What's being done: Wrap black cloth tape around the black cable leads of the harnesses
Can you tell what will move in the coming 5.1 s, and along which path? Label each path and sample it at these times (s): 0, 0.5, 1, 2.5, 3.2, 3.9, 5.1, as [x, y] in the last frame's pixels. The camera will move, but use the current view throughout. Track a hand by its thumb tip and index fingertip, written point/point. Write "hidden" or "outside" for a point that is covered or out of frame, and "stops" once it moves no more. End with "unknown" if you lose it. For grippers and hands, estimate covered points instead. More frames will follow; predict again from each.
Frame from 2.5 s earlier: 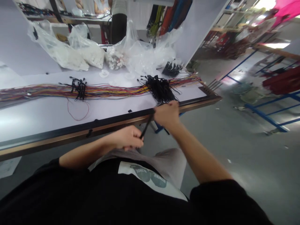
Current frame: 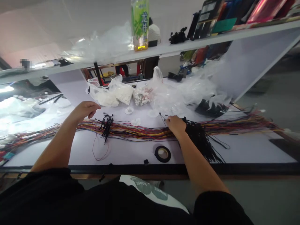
small black tape roll: hidden hidden hidden [158, 182] outside outside outside
black cable lead with connector: [165, 121] [169, 121] [175, 133] hidden outside outside outside
left hand: [98, 108]/[100, 110] [153, 126]/[154, 125] [171, 142]/[170, 132] [160, 187]/[157, 184] outside outside outside
right hand: [167, 119]/[165, 121] [167, 118]/[169, 123] [170, 133]/[171, 135] unknown

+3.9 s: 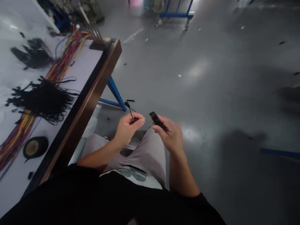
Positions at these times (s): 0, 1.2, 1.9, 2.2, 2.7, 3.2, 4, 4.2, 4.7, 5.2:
small black tape roll: [155, 119] [98, 168] hidden hidden hidden hidden hidden hidden hidden hidden
black cable lead with connector: [132, 116] [109, 137] [105, 146] [102, 151] [106, 144] [108, 144] [106, 146] [108, 145] [105, 130] [89, 120]
left hand: [144, 118]/[142, 120] [108, 146]/[114, 136] [102, 159]/[107, 151] [99, 154]/[101, 155] [103, 156]/[104, 150] [101, 149]/[105, 151] [106, 151]/[102, 153] [105, 148]/[105, 152] [105, 135]/[108, 133] [88, 122]/[92, 127]
right hand: [153, 124]/[151, 117] [123, 141]/[120, 137] [110, 150]/[109, 147] [105, 156]/[101, 145] [112, 149]/[107, 141] [111, 152]/[106, 142] [114, 155]/[100, 140] [112, 154]/[104, 142] [107, 142]/[108, 139] [93, 125]/[100, 128]

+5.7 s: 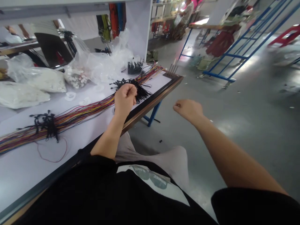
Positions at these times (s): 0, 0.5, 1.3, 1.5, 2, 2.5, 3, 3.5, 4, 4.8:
large black cloth tape roll: [120, 111] [120, 111] [120, 111] [120, 111] [120, 111] [120, 110] [117, 112] [117, 116] [119, 115] [110, 108]
small black tape roll: hidden [158, 113] [112, 94] [96, 97] [100, 87] [91, 92] stops
black cable lead with connector: [134, 96] [150, 108] [97, 104] [94, 109] [91, 111] [95, 113] [109, 108] [117, 111] [123, 111] [123, 121]
left hand: [139, 90]/[139, 95] [149, 110]/[149, 109] [93, 106]/[98, 110] [91, 105]/[95, 108] [89, 107]/[91, 109] [97, 108]/[96, 111] [110, 111]/[112, 109] [113, 117]/[117, 113] [115, 113]/[117, 117] [124, 116]/[124, 114]
right hand: [172, 105]/[172, 108] [154, 104]/[156, 110] [117, 96]/[114, 95] [102, 96]/[100, 96] [104, 89]/[102, 87] [125, 114]/[122, 112] [122, 117]/[120, 115] [122, 120]/[121, 118] [123, 119]/[121, 111] [124, 118]/[121, 115]

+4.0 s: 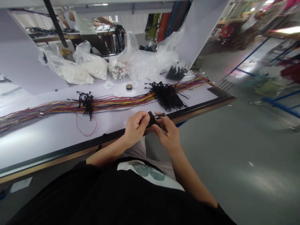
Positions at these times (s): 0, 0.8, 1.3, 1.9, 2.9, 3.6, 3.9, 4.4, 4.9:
large black cloth tape roll: [153, 119] [149, 112] [162, 114] [153, 114] [145, 137] [143, 115] [142, 129] [152, 115] [143, 119]
black cable lead with connector: [156, 116] [154, 126] [157, 121] [155, 125] [156, 125] [155, 126] [160, 125] [160, 123] [164, 124]
left hand: [148, 116]/[148, 120] [157, 122]/[156, 120] [155, 124]/[154, 122] [152, 109]/[148, 118] [145, 152]/[149, 127] [154, 118]/[149, 124] [150, 144]/[152, 127] [152, 123]/[153, 124] [155, 130]/[150, 125]
right hand: [152, 124]/[152, 115] [157, 125]/[154, 120] [160, 120]/[158, 119] [157, 124]/[154, 125] [158, 121]/[159, 125] [153, 123]/[152, 126] [157, 121]/[158, 126] unknown

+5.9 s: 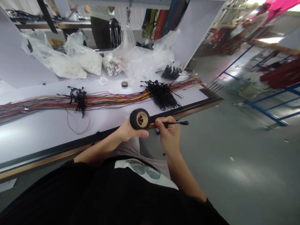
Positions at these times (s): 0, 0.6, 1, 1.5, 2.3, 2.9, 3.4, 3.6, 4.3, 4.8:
large black cloth tape roll: [140, 120] [149, 112] [141, 124] [150, 113] [150, 125] [145, 115] [145, 115] [144, 116] [146, 131] [147, 112]
black cable lead with connector: [165, 123] [168, 126] [168, 124] [169, 128] [174, 127] [172, 129] [172, 129] [174, 129] [182, 124] [181, 128]
left hand: [149, 133]/[147, 122] [153, 122]/[148, 118] [148, 136]/[147, 124] [149, 123]/[148, 125] [146, 140]/[147, 128] [145, 124]/[146, 122] [145, 124]/[142, 124] [148, 119]/[149, 120] [151, 128]/[148, 122] [145, 122]/[145, 124]

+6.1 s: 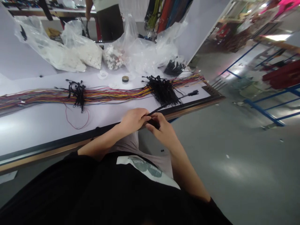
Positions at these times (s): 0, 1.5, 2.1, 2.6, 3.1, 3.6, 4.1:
large black cloth tape roll: [154, 123] [171, 111] [158, 114] [175, 99] [159, 101] [161, 103] [164, 104]
black cable lead with connector: [170, 104] [144, 109] [149, 112] [77, 95] hidden hidden hidden
black cable lead with connector: hidden hidden hidden hidden hidden [146, 81] [136, 73]
left hand: [147, 117]/[145, 121] [144, 132]/[141, 135] [140, 119]/[137, 120] [85, 103]/[81, 103] [138, 96]/[137, 98] [145, 84]/[143, 85] [134, 73]/[131, 77]
right hand: [148, 122]/[149, 119] [166, 110]/[162, 108] [147, 110]/[151, 115] [171, 96]/[170, 94] [158, 101]/[158, 97] [160, 100]/[160, 100] [162, 100]/[160, 99]

